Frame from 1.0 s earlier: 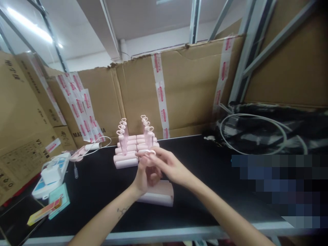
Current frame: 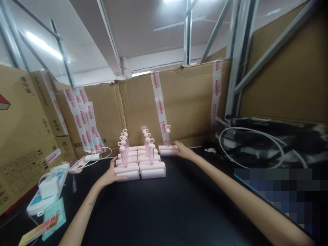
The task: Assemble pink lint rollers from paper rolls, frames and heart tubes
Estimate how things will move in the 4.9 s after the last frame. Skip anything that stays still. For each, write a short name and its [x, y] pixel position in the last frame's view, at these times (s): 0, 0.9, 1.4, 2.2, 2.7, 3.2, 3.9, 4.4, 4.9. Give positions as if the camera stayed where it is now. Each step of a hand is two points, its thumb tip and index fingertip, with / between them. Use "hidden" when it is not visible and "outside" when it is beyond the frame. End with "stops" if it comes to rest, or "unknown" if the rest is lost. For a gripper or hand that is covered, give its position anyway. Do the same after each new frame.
pink lint roller: [168, 148] [161, 146] [163, 144] stops
pink lint roller: [152, 169] [152, 169] [170, 167] [178, 166] [153, 160] stops
pink lint roller: [150, 159] [150, 159] [163, 158] [169, 150] stops
white paper roll: [127, 175] [128, 175] [127, 175] [128, 179] [148, 181] [187, 165] [173, 162] stops
pink roller frame: [127, 169] [127, 168] [127, 168] [127, 172] [148, 173] [187, 158] [172, 155] stops
heart-topped tube handle: [124, 155] [124, 155] [124, 155] [124, 158] [146, 159] [188, 143] [171, 143] stops
left hand: [125, 177]/[116, 155] [114, 157]/[118, 158] [126, 178]/[123, 165] [124, 184]/[121, 171] [143, 185]/[135, 167] [125, 163]/[113, 154] [126, 162]/[115, 155] [117, 146]/[123, 146] [111, 151]/[118, 150]
right hand: [172, 152]/[171, 144] [167, 148]/[170, 140] [177, 172]/[166, 153] [182, 169]/[175, 158] [158, 166]/[160, 159] [196, 168]/[190, 159] [178, 147]/[176, 142] [178, 137]/[166, 142] [187, 140]/[173, 143]

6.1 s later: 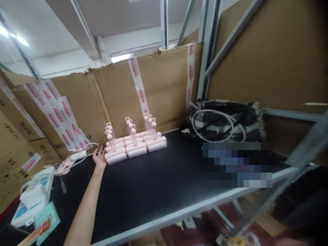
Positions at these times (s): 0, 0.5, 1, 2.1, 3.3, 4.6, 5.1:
white paper roll: [157, 146] [157, 146] [157, 146] [127, 178] [141, 192] hidden [118, 196]
pink roller frame: [156, 141] [156, 141] [156, 141] [135, 175] [148, 191] hidden [125, 193]
heart-topped tube handle: [154, 130] [154, 130] [154, 130] [155, 163] [154, 166] hidden [147, 162]
left hand: [97, 150]/[102, 146] [98, 149]/[100, 146] [98, 145]/[99, 143] [126, 159]/[133, 164] [146, 183]/[141, 154] unknown

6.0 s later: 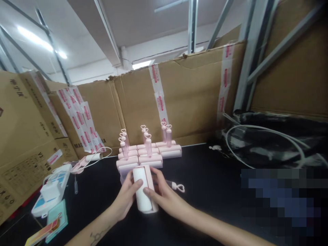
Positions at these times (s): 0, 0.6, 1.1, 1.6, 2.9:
white paper roll: [142, 189] [141, 199] [142, 205] [151, 212] [145, 210]
pink roller frame: [151, 188] [149, 197] [152, 202] hidden [154, 202]
left hand: [143, 180]/[141, 167] [141, 204]/[143, 195] [146, 206]/[147, 196] [145, 204]/[149, 201] [147, 203]/[146, 199]
right hand: [148, 188]/[147, 168] [152, 203]/[144, 188] [156, 210]/[145, 188] [152, 215]/[147, 201] [156, 215]/[155, 200]

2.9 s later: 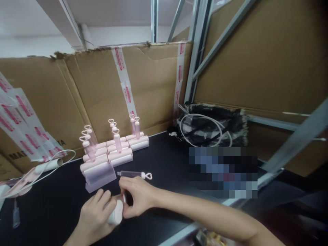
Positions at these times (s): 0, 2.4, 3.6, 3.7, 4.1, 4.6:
white paper roll: [115, 212] [33, 184] [85, 177] [85, 177] [85, 176] [90, 176]
pink roller frame: [123, 202] hidden [118, 190] stops
translucent roller spindle: hidden hidden [104, 166] [104, 165] [104, 165] [110, 167]
left hand: [117, 204]/[115, 199] [49, 178]/[24, 172] [90, 177]/[89, 166] [90, 177]/[89, 165] [89, 177]/[89, 165] [93, 180]/[96, 169]
right hand: [126, 213]/[125, 197] [68, 180]/[68, 180] [111, 164]/[112, 161] [111, 164]/[112, 161] [111, 164]/[111, 161] [104, 171]/[103, 176]

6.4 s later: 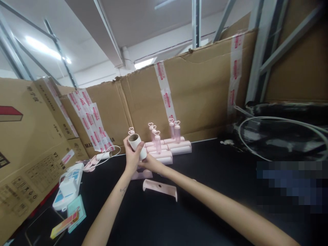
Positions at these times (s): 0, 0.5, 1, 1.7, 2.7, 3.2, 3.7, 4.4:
white paper roll: [137, 146] [140, 167] [140, 170] [130, 172] [125, 172] [125, 172] [125, 172] [116, 169]
pink roller frame: [160, 188] [160, 188] [160, 188] [160, 188] [160, 188] [166, 197] [170, 178] [214, 151]
heart-topped tube handle: [179, 176] [179, 176] [177, 176] [177, 175] [171, 177] [167, 179] [168, 185] [205, 151]
translucent roller cover: [142, 174] [142, 174] [141, 174] [133, 175] [126, 176] [126, 176] [126, 176] [117, 173]
translucent roller spindle: [169, 151] [195, 161] hidden hidden hidden hidden hidden [202, 153]
left hand: [140, 141]/[133, 137] [147, 174]/[146, 161] [139, 173]/[140, 163] [130, 175]/[128, 164] unknown
right hand: [135, 165]/[136, 161] [192, 130]/[194, 144] [187, 187]/[188, 181] [193, 183]/[194, 179] unknown

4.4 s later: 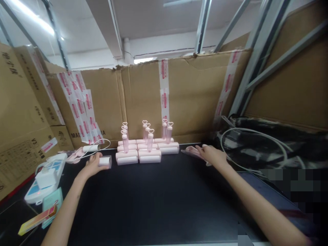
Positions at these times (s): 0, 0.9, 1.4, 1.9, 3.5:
pink lint roller: [127, 157] [133, 167] [136, 209] [133, 204] [125, 185]
pink roller frame: [197, 152] [206, 153] [212, 153] stops
left hand: [109, 165]/[104, 158] [130, 175]/[129, 163] [126, 218]/[141, 201] [124, 212]/[141, 194] [152, 205]/[151, 204]

